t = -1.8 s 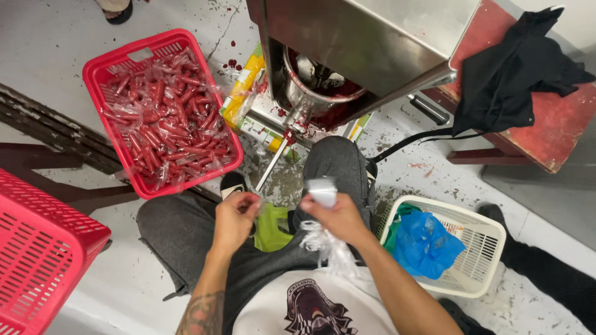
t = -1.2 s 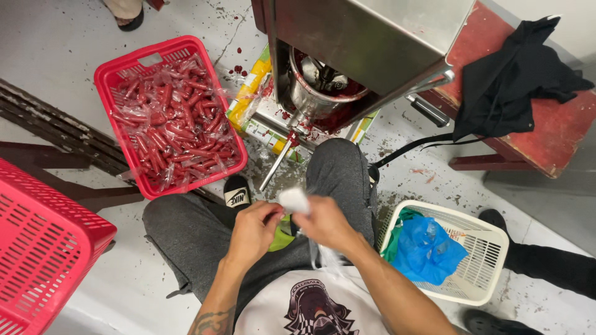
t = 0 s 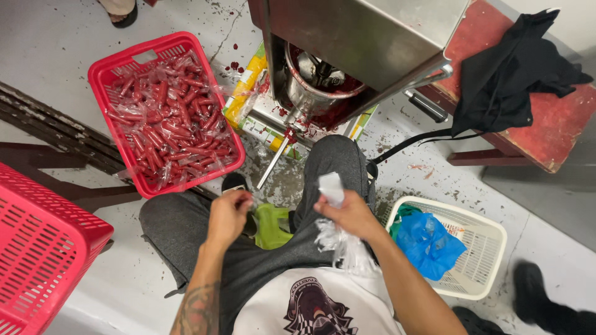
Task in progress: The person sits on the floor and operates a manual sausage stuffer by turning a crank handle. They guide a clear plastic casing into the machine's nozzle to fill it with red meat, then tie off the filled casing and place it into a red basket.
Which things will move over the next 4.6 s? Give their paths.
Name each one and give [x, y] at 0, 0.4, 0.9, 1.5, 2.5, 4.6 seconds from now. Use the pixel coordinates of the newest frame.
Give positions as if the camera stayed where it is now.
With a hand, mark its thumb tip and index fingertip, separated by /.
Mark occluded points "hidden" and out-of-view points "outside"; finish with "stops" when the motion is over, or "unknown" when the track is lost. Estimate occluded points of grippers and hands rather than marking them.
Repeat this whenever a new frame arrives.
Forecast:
bundle of clear plastic casings: [339, 223] [341, 217] [340, 216] [338, 215] [343, 195] hidden
clear plastic sausage casing: [253, 203] [244, 193] [255, 192] [258, 196] [259, 188] [258, 197]
left hand: [252, 208]/[253, 204] [243, 200]/[244, 197] [259, 194]/[258, 189] [258, 189]/[258, 192] [264, 192]/[264, 191] [266, 194]/[269, 190]
right hand: [318, 218]/[322, 216] [321, 206]/[325, 205] [319, 204]/[324, 204] [318, 201]/[323, 200] [336, 179]/[337, 172] unknown

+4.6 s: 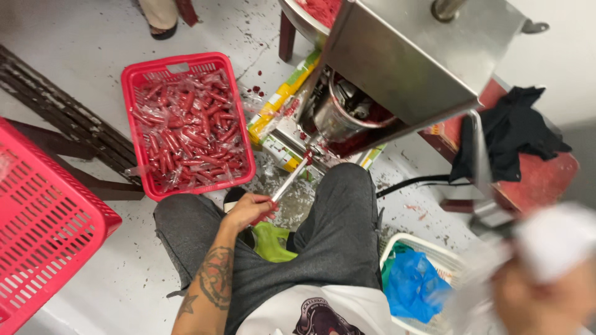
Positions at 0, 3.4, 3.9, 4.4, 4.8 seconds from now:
bundle of clear plastic casings: hidden hidden [330, 230] [347, 224] [352, 226]
clear plastic sausage casing: hidden hidden hidden [249, 200] [229, 192]

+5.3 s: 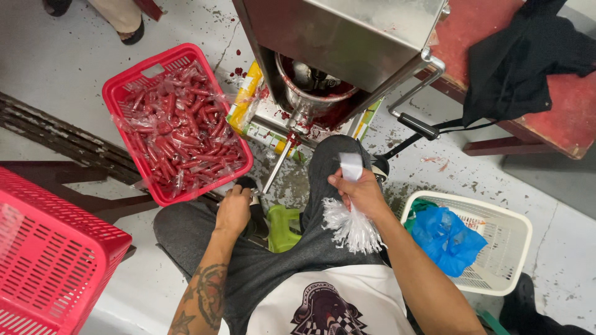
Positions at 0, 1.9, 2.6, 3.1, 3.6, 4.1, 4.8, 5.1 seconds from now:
bundle of clear plastic casings: [352, 205] [539, 22] outside [338, 240] [329, 231] [359, 212] [358, 213] [396, 212]
metal crank handle with black grip: [417, 126] outside outside [414, 168] [414, 168] [414, 168] [414, 168] [398, 167]
clear plastic sausage casing: [251, 196] [264, 200] [271, 193] hidden hidden hidden hidden hidden
clear plastic sausage casing: hidden hidden hidden hidden [303, 201] [290, 217] [267, 196] [284, 163]
left hand: [251, 206]/[249, 200] [274, 192]/[279, 194] [277, 194]/[282, 190] [319, 213]/[311, 198] [303, 204]/[304, 194] [274, 214]/[266, 210] [270, 202]/[269, 196] [286, 162]/[287, 169]
right hand: [330, 184]/[337, 183] outside outside [324, 223]/[322, 224] [305, 210]/[309, 212] [342, 187]/[349, 197] [341, 186]/[347, 196] [395, 183]/[400, 175]

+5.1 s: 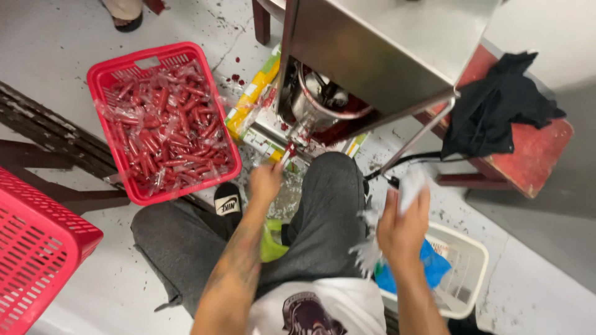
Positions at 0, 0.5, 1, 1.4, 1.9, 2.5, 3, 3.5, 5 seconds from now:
bundle of clear plastic casings: [389, 223] [561, 97] [411, 175] [414, 175] [373, 223] [321, 226] [320, 229] [344, 216] [438, 245]
metal crank handle with black grip: [395, 181] [573, 41] [411, 134] [408, 135] [502, 55] [502, 55] [502, 55] [502, 55] [427, 213]
clear plastic sausage casing: [277, 167] [275, 165] [258, 196] [252, 203] [259, 203] hidden hidden hidden hidden
clear plastic sausage casing: hidden hidden hidden hidden hidden hidden [299, 195] [249, 200] [257, 196]
left hand: [280, 166]/[279, 174] [287, 166]/[281, 170] [270, 188]/[271, 189] [264, 193]/[267, 196] [267, 198]/[269, 193] [304, 200]/[295, 195] [297, 199]/[297, 191] [249, 210]/[244, 204] [266, 190]/[270, 194]
right hand: [390, 196]/[396, 189] [576, 75]/[579, 58] [414, 145]/[417, 152] [413, 146]/[415, 155] [359, 184]/[364, 205] [296, 215]/[302, 208] [301, 205]/[307, 212] [335, 186]/[339, 202] [432, 231]/[439, 225]

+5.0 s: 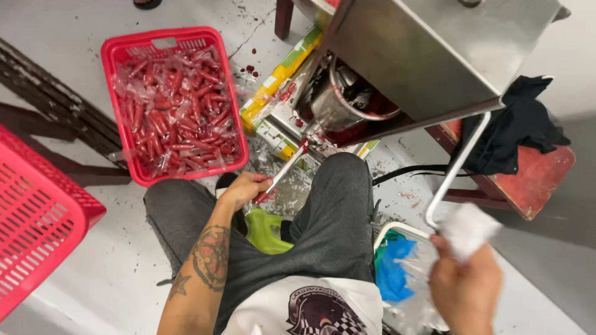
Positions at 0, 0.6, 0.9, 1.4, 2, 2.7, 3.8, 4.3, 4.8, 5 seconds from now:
bundle of clear plastic casings: [445, 261] [448, 257] [400, 217] [339, 232] [333, 231] [354, 216] [478, 254] [525, 238] [578, 220] [443, 259]
metal crank handle with black grip: [440, 228] [441, 224] [405, 178] [441, 154] [441, 154] [441, 154] [472, 231] [540, 201] outside [441, 219]
clear plastic sausage casing: hidden hidden hidden hidden [316, 203] [247, 194] [284, 173] [263, 198] [257, 204] [257, 200]
left hand: [274, 189]/[277, 193] [272, 200]/[275, 200] [272, 197]/[273, 189] [309, 208]/[307, 191] [308, 197]/[304, 200] [243, 202]/[244, 198] [283, 186]/[283, 190] [274, 191]/[278, 194] [269, 199]/[274, 200] [267, 200]/[271, 192]
right hand: [441, 246]/[448, 241] [442, 243]/[446, 229] [401, 192]/[409, 191] [323, 215]/[325, 212] [319, 218]/[321, 210] [351, 188]/[350, 195] [479, 242]/[499, 253] unknown

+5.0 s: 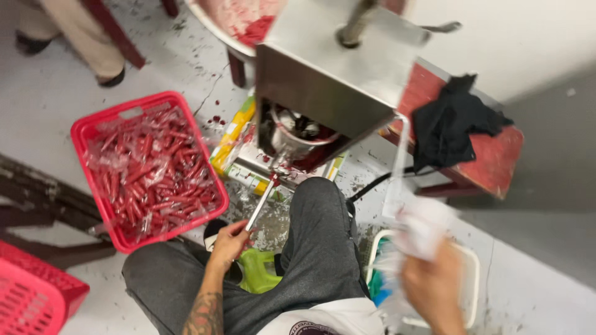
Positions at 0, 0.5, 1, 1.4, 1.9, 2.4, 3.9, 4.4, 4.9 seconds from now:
bundle of clear plastic casings: [414, 251] [324, 254] [320, 255] [321, 242] [303, 261] [331, 246] hidden [438, 98] hidden
metal crank handle with black grip: [399, 214] [388, 175] [388, 175] [388, 175] [388, 175] [388, 175] hidden [438, 82] hidden
clear plastic sausage casing: hidden hidden [295, 223] [275, 250] [251, 231] [255, 256] [259, 213] [247, 235] [247, 235]
left hand: [251, 236]/[254, 227] [308, 234]/[300, 225] [292, 226]/[296, 221] [263, 227]/[268, 228] [229, 213]/[233, 214] [259, 249]/[248, 243] [264, 212]/[266, 220] [256, 224]/[261, 230] [256, 231]/[260, 227]
right hand: [413, 250]/[408, 226] [303, 237]/[304, 238] [299, 235]/[304, 239] [300, 234]/[305, 224] [281, 247]/[284, 243] [315, 227]/[316, 226] unknown

